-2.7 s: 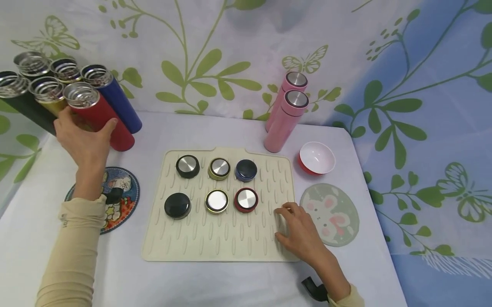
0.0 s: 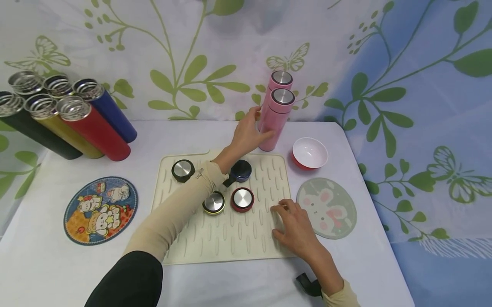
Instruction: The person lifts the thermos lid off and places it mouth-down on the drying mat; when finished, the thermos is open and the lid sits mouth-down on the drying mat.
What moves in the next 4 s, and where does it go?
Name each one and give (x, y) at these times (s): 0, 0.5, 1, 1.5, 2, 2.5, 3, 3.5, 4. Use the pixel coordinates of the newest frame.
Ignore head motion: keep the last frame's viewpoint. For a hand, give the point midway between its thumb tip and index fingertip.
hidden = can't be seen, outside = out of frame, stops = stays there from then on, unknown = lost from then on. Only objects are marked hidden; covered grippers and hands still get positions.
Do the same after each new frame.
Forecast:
pink thermos body: (274, 126) (275, 126) (273, 130) (262, 128) (239, 150) (222, 177) (217, 189) (211, 194) (209, 195)
pink thermos lid with steel top: (282, 100) (282, 100) (279, 110) (268, 107) (263, 138) (263, 177) (260, 193) (253, 199) (251, 198)
left hand: (271, 120) (278, 118) (278, 124) (269, 125) (251, 150) (241, 178) (236, 190) (230, 196) (227, 196)
right hand: (277, 221) (277, 220) (277, 222) (280, 212) (285, 199) (276, 187) (258, 195) (249, 200) (249, 199)

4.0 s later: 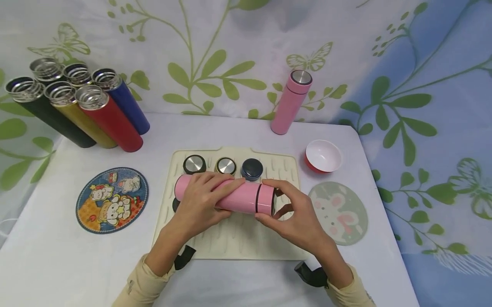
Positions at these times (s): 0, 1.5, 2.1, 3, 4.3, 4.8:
pink thermos body: (221, 193) (218, 190) (219, 192) (220, 192) (223, 208) (210, 202)
pink thermos lid with steel top: (266, 200) (264, 198) (266, 200) (264, 197) (272, 200) (284, 196)
left hand: (241, 195) (239, 193) (239, 194) (238, 194) (241, 210) (219, 206)
right hand: (264, 200) (258, 197) (261, 190) (259, 204) (267, 219) (280, 215)

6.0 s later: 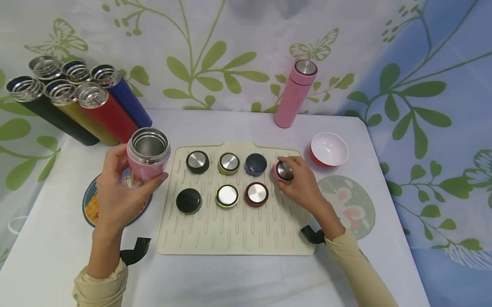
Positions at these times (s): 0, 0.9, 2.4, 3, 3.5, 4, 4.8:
pink thermos body: (147, 160) (147, 156) (151, 106) stops
left hand: (152, 161) (153, 157) (148, 100) (143, 99) (140, 103) (142, 110) (220, 127)
right hand: (282, 170) (293, 169) (294, 214) (293, 213) (294, 212) (294, 213) (294, 219)

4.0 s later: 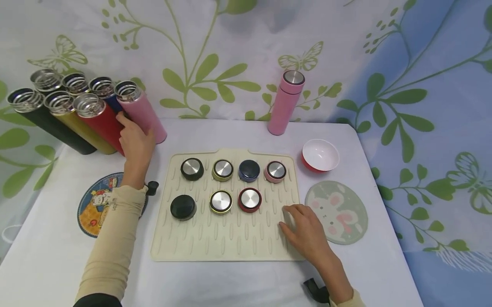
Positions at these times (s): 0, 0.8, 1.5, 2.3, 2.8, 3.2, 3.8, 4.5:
pink thermos body: (283, 111) (283, 111) (283, 111) (285, 110) (284, 111) (279, 103) (255, 94) (223, 132)
pink thermos lid with steel top: (293, 81) (293, 81) (293, 81) (293, 81) (298, 86) (293, 77) (279, 67) (263, 119)
left hand: (138, 118) (213, 133) (266, 113) (289, 101) (290, 103) (285, 95) (263, 93) (239, 130)

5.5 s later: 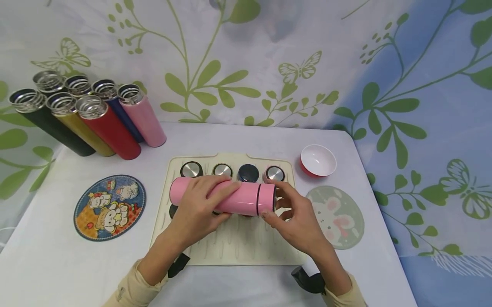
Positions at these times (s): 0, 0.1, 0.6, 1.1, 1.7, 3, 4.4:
pink thermos body: (218, 195) (218, 198) (219, 205) (217, 211) (216, 203) stops
pink thermos lid with steel top: (267, 199) (267, 201) (266, 208) (258, 215) (263, 207) (261, 208) (273, 205)
left hand: (239, 199) (239, 201) (239, 209) (236, 215) (236, 206) (235, 207) (226, 203)
right hand: (266, 198) (264, 199) (260, 208) (253, 217) (260, 205) (259, 207) (275, 207)

